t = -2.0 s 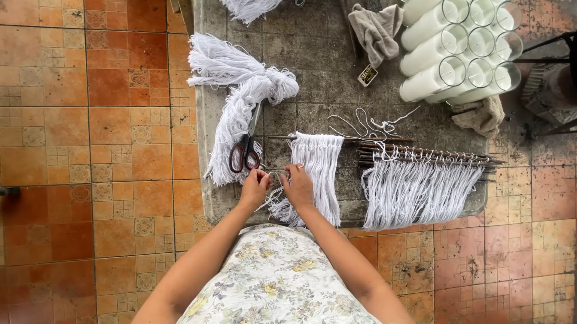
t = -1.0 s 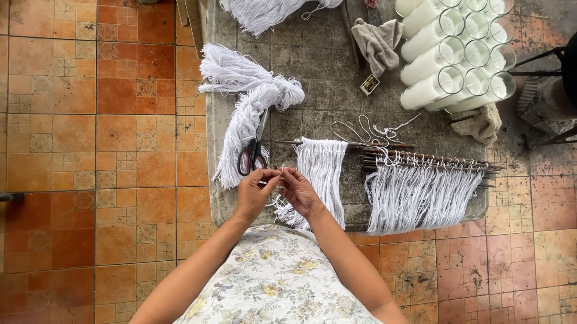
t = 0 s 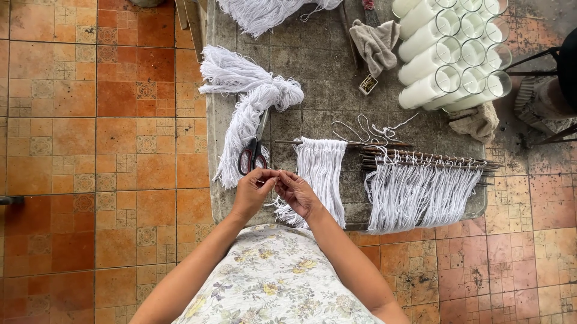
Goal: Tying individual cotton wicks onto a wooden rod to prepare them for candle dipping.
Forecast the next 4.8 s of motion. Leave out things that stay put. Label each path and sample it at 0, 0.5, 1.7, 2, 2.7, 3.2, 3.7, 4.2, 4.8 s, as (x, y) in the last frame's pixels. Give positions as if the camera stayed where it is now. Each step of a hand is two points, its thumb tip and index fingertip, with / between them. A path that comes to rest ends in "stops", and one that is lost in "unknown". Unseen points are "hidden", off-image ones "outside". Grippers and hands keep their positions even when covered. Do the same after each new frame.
single white cotton wick: (278, 175) (282, 169) (263, 159) (253, 163) (277, 167) (286, 172) (284, 177) (275, 174) (285, 185)
left hand: (277, 179)/(279, 172) (237, 179)/(238, 174) (263, 175)/(267, 176) (268, 166)/(265, 158) (275, 164)/(271, 167) (280, 176)/(283, 175) (280, 177)/(278, 176) (269, 162)/(266, 168) (283, 185)/(279, 191)
right hand: (282, 175)/(278, 171) (341, 154)/(339, 153) (256, 152)/(258, 152) (274, 166)/(276, 166) (276, 175)/(281, 172) (292, 163)/(288, 167) (288, 166)/(287, 171) (283, 177)/(279, 179) (287, 189)/(279, 179)

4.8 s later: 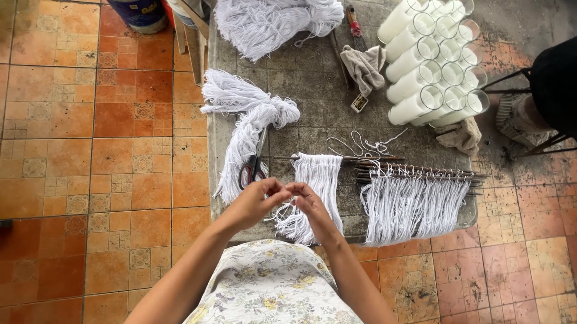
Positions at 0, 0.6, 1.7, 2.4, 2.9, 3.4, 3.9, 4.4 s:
single white cotton wick: (290, 195) (334, 186) (377, 195) (372, 190) hidden hidden hidden hidden
single white cotton wick: (352, 143) (352, 143) (356, 144) (357, 143) (367, 159) (321, 175) (293, 189) (301, 176)
left hand: (289, 196)/(285, 202) (330, 185)/(326, 183) (336, 151)/(334, 148) (338, 141)/(333, 140) (362, 163)/(355, 161) (317, 176)/(314, 172) (291, 175)/(287, 177) (257, 191)/(265, 196)
right hand: (293, 199)/(283, 191) (334, 189)/(336, 200) (377, 185)/(364, 188) (372, 185)/(367, 182) (358, 167)/(361, 159) (316, 179)/(317, 180) (287, 198)/(286, 193) (357, 166)/(352, 165)

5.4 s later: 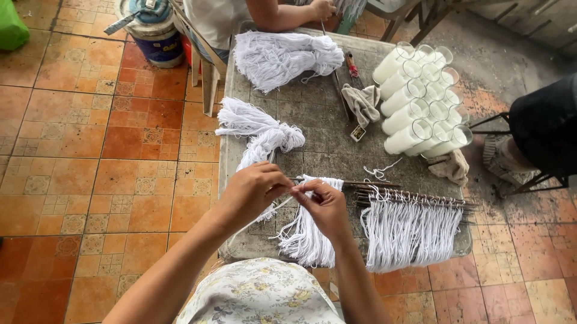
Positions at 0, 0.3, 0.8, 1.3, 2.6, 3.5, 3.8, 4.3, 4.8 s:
single white cotton wick: (287, 200) (283, 194) (271, 200) (289, 200) (273, 193) (304, 196) (326, 197) (351, 203) (372, 238)
left hand: (285, 189)/(287, 190) (281, 213)/(286, 213) (279, 202)/(284, 199) (282, 203)/(280, 206) (262, 183)/(265, 192) (298, 200)/(295, 198) (322, 200)/(328, 193) (331, 217)/(325, 224) (301, 183)/(304, 181)
right hand: (291, 197)/(293, 195) (275, 194)/(276, 188) (289, 208)/(290, 203) (287, 202)/(291, 198) (283, 200)/(279, 201) (305, 199)/(305, 202) (341, 189)/(325, 186) (377, 192)/(364, 183) (367, 244)/(366, 246)

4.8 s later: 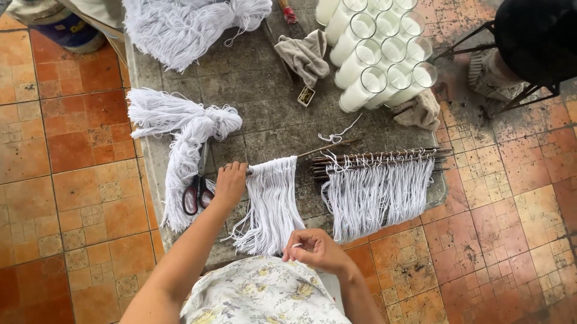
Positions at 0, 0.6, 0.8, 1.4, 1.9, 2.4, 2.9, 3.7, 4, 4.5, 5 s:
wooden rod with white wicks tied on: (272, 173) (240, 208) (230, 213) (223, 219) (264, 204) (281, 183) (272, 171) stops
black and red scissors: (197, 190) (197, 190) (197, 190) (197, 190) (197, 190) (197, 190) (197, 190) (229, 222) (224, 228) stops
long knotted bundle of white wicks: (186, 155) (186, 155) (186, 155) (186, 155) (186, 155) (186, 155) (186, 155) (191, 162) (189, 162) (166, 184) (177, 154)
single white cotton wick: (298, 246) (309, 203) (310, 201) (324, 204) hidden hidden hidden hidden hidden hidden hidden
left hand: (239, 174)/(243, 170) (191, 224)/(176, 232) (179, 227)/(162, 234) (173, 226)/(167, 235) (218, 217)/(213, 214) (250, 182)/(238, 180) (213, 174)/(211, 164) (190, 161)/(166, 153) (177, 156)/(177, 147) (158, 223)/(174, 212) (161, 181)/(159, 139)
right hand: (291, 255)/(290, 258) (351, 183)/(338, 181) (349, 185)/(338, 181) (347, 175)/(321, 177) (306, 205)/(310, 189) (259, 252)/(253, 227) (284, 229)/(298, 208) (225, 204)/(228, 205) (225, 223)/(240, 212) (129, 162)/(141, 154) (142, 143)/(155, 146)

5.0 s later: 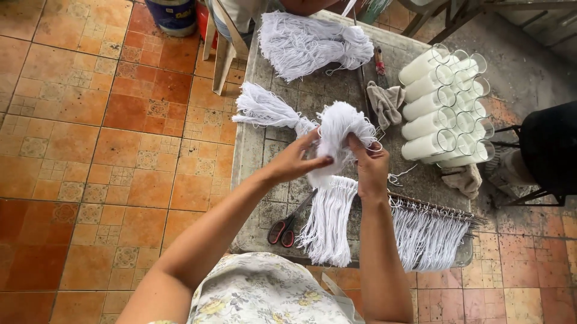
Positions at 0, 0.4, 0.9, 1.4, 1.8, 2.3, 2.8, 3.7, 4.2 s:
long knotted bundle of white wicks: (334, 148) (313, 131) (335, 111) (349, 84) (349, 81) (318, 140) (301, 185) (272, 163) (272, 163)
short knotted bundle of white wicks: (270, 110) (270, 110) (270, 110) (270, 110) (270, 110) (270, 110) (270, 110) (279, 115) (300, 167)
left hand: (335, 164)/(325, 133) (315, 129)/(316, 122) (355, 105)/(353, 75) (370, 71)/(368, 37) (361, 88)/(358, 54) (329, 136)/(326, 129) (310, 210)/(310, 170) (298, 122)/(302, 118) (290, 202)/(289, 188)
right hand: (343, 132)/(347, 137) (326, 145)/(322, 151) (302, 157)/(292, 141) (300, 167)/(289, 166) (369, 118)/(375, 107) (384, 111)/(383, 112) (311, 177)/(319, 181) (324, 179)/(319, 175) (309, 154)/(302, 153)

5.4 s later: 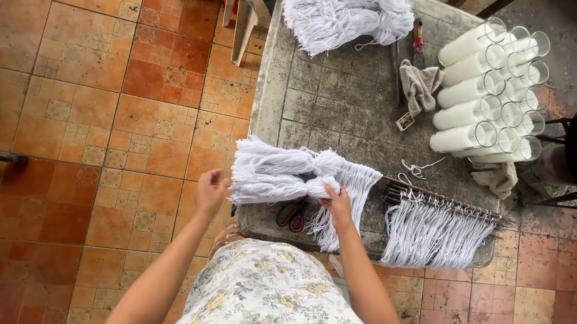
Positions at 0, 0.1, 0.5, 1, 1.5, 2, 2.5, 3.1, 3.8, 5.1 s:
long knotted bundle of white wicks: (284, 161) (284, 161) (294, 158) (304, 155) (302, 159) (303, 160) (294, 165) (281, 170) (287, 161) (283, 164)
short knotted bundle of white wicks: (281, 188) (285, 189) (306, 158) (289, 127) stops
left hand: (230, 182)/(223, 174) (272, 199)/(257, 162) (274, 168)/(281, 147) (287, 174)/(290, 145) (269, 179)/(271, 161) (260, 165)/(270, 153) (247, 177)/(257, 163) (299, 187)/(306, 163) (243, 161)/(245, 147) (286, 182)/(293, 181)
right hand: (327, 186)/(332, 186) (318, 188)/(324, 187) (352, 156)/(349, 155) (321, 174)/(328, 154) (316, 177)/(318, 166) (334, 172)/(326, 165) (328, 173)/(329, 172) (306, 185)/(312, 169) (337, 175)/(338, 164) (321, 178)/(318, 176)

